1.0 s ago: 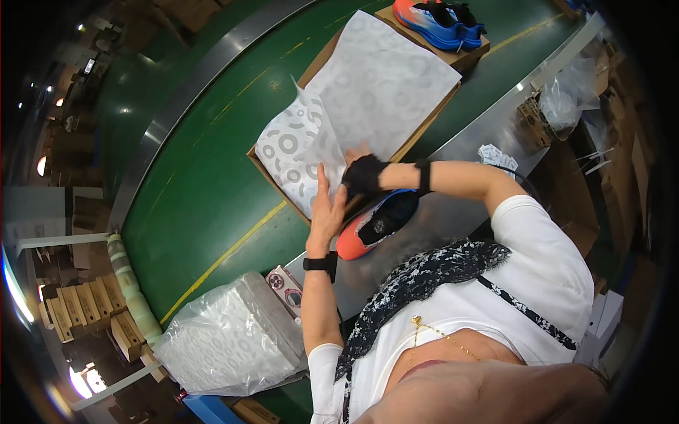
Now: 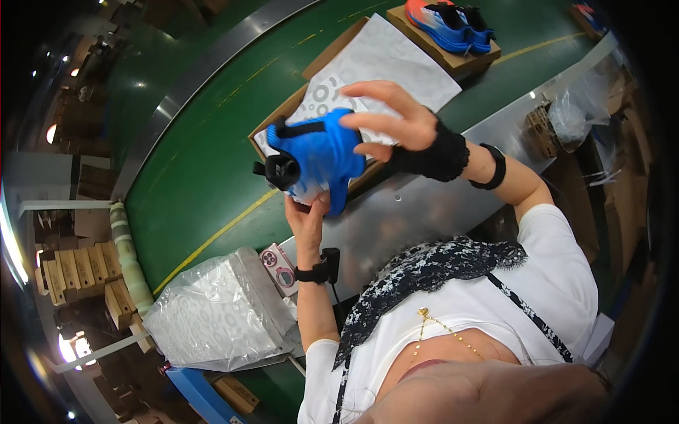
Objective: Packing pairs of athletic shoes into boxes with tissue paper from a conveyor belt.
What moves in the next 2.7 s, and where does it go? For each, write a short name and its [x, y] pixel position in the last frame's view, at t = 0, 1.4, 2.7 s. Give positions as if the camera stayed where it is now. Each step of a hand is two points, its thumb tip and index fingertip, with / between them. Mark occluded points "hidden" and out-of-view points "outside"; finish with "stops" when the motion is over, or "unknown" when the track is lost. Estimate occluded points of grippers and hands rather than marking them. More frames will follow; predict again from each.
brown cardboard shoe box: [324, 143] [296, 152] [252, 378]
left hand: [326, 194]/[306, 179] [272, 191]/[287, 184] [271, 371]/[271, 359]
right hand: [367, 142]/[354, 125] [355, 162]/[332, 150] [417, 151]/[418, 135]

